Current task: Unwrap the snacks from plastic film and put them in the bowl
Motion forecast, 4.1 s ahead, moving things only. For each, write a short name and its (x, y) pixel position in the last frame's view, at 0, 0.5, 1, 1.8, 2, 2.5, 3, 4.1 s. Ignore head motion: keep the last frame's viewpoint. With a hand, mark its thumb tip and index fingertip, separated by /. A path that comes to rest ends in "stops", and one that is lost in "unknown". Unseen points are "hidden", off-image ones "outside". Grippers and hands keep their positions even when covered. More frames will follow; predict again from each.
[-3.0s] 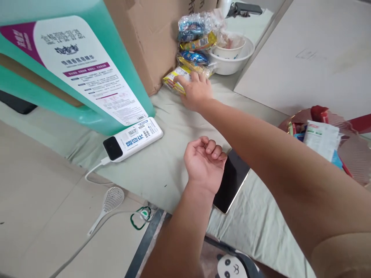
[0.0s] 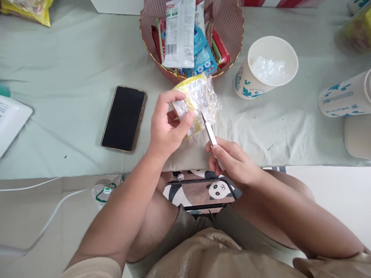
bunch of large yellow wafer packs: (195, 103) (172, 95) (212, 135) (207, 124) (203, 119) (204, 121) (195, 119) (212, 133)
clear plastic film: (200, 102) (175, 94) (216, 135) (214, 85) (204, 81) (207, 89) (197, 120) (205, 140)
white utility knife: (212, 139) (230, 137) (251, 120) stops
left hand: (197, 111)/(182, 102) (165, 104)/(147, 86) (214, 139)/(205, 108) (205, 122)/(200, 110) (198, 116)/(195, 105) (198, 117)/(197, 106) (186, 107)/(177, 92) (194, 128)/(191, 135)
right hand: (209, 144)/(209, 156) (226, 138)/(226, 144) (225, 148)/(222, 131) (221, 141)/(221, 127) (226, 138)/(221, 128) (226, 136)/(217, 130) (219, 167)/(217, 172) (213, 130)/(223, 121)

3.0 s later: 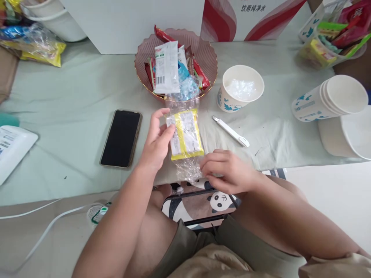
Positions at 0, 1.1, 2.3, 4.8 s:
bunch of large yellow wafer packs: (185, 134) (201, 145) (212, 143) (215, 133)
clear plastic film: (185, 135) (195, 152) (202, 150) (77, 136)
left hand: (176, 125)/(167, 113) (184, 142)/(181, 149) (164, 130)/(161, 128) outside
right hand: (208, 176)/(207, 181) (201, 142)/(210, 134) (219, 131)/(217, 132) (219, 125)/(222, 116)

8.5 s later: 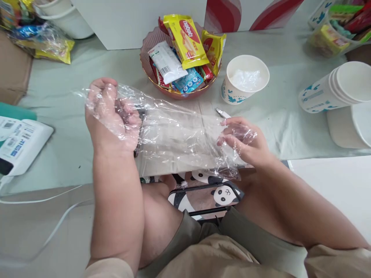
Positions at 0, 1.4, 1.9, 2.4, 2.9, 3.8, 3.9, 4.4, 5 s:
clear plastic film: (171, 131) (208, 130) (192, 121) (181, 127) (193, 162) (212, 123) (213, 109) (214, 128) (217, 120)
left hand: (116, 89)/(113, 86) (154, 104)/(151, 99) (140, 106)/(142, 96) (149, 112)/(132, 83) (178, 127)/(173, 101) (197, 127)/(195, 116) (199, 136)/(202, 114) (202, 130)/(205, 130) (203, 124)/(197, 108)
right hand: (222, 138)/(221, 126) (257, 110)/(259, 104) (253, 119)/(257, 108) (271, 110)/(263, 104) (196, 163)/(200, 159) (237, 121)/(238, 106) (226, 132)/(230, 111) (225, 138)/(232, 146) (224, 126)/(224, 129)

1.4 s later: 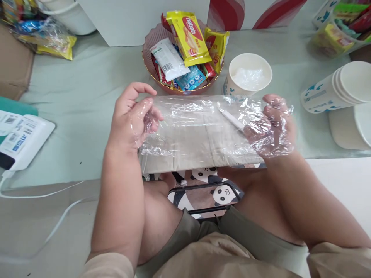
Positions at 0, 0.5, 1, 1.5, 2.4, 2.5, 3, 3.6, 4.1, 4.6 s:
clear plastic film: (209, 127) (194, 119) (182, 124) (193, 159) (213, 120) (215, 107) (216, 125) (219, 118) (208, 113) (198, 110)
left hand: (156, 100)/(152, 95) (142, 102)/(144, 93) (150, 108)/(134, 79) (179, 125)/(174, 98) (199, 124)/(196, 114) (200, 134)/(203, 112) (203, 128)/(206, 127) (205, 122)/(199, 106) (200, 116)/(193, 112) (196, 131)/(188, 110)
right hand: (259, 109)/(261, 102) (255, 117)/(259, 107) (273, 109)/(265, 103) (197, 161)/(201, 156) (239, 119)/(240, 104) (227, 130)/(231, 109) (226, 136)/(233, 144) (226, 124)/(225, 127) (230, 113)/(231, 119) (239, 109)/(232, 111)

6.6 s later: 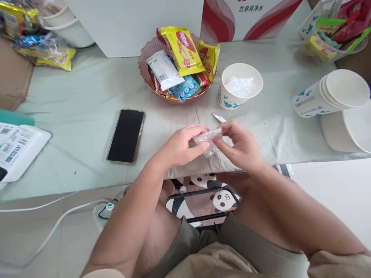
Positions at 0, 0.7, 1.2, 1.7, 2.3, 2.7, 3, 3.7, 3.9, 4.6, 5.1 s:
clear plastic film: (208, 140) (233, 87) (234, 93) hidden hidden hidden hidden (233, 87) stops
film-wrapped bundle of small yellow snacks: (52, 56) (52, 56) (52, 56) (52, 56) (52, 56) (46, 60) (65, 79) (167, 123) (184, 133) (204, 134) (203, 149)
left hand: (208, 143)/(208, 140) (202, 131)/(202, 129) (193, 137)/(195, 138) (160, 121)/(164, 121) (20, 105)/(37, 96) (23, 111)/(38, 108) (8, 114)/(29, 115) (160, 120)/(160, 105) (184, 131)/(174, 110) (207, 147)/(203, 125) (206, 158)/(201, 120)
right hand: (213, 139)/(217, 134) (237, 86)/(237, 90) (209, 66)/(209, 68) (177, 43)/(186, 50) (57, 72)/(44, 37) (57, 74)/(53, 59) (73, 92)/(73, 77) (167, 160)/(172, 132) (199, 149)/(195, 148) (222, 131)/(223, 116) (208, 136)/(198, 133)

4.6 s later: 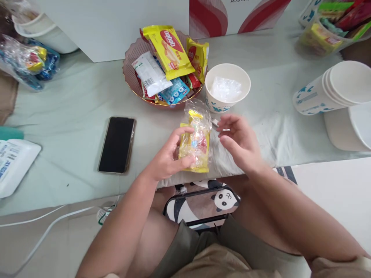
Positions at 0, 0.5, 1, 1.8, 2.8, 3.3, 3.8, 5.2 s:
white utility knife: (220, 126) (220, 126) (224, 130) (204, 152) (223, 145) (243, 133) stops
film-wrapped bundle of small yellow snacks: (195, 143) (195, 158) (182, 141) (185, 136) (174, 133) (197, 142) (199, 142) (201, 147)
left hand: (198, 159)/(193, 134) (199, 168)/(193, 127) (187, 145)/(189, 135) (192, 145)/(188, 138) (167, 135)/(171, 130) (181, 137)/(188, 123) (204, 151)/(186, 143) (198, 152)/(193, 146)
right hand: (215, 139)/(216, 122) (200, 144)/(190, 141) (220, 134)/(221, 121) (196, 143)/(202, 154) (219, 153)/(227, 157) (209, 164)/(202, 160) (212, 166)/(220, 170) (220, 162)/(199, 157)

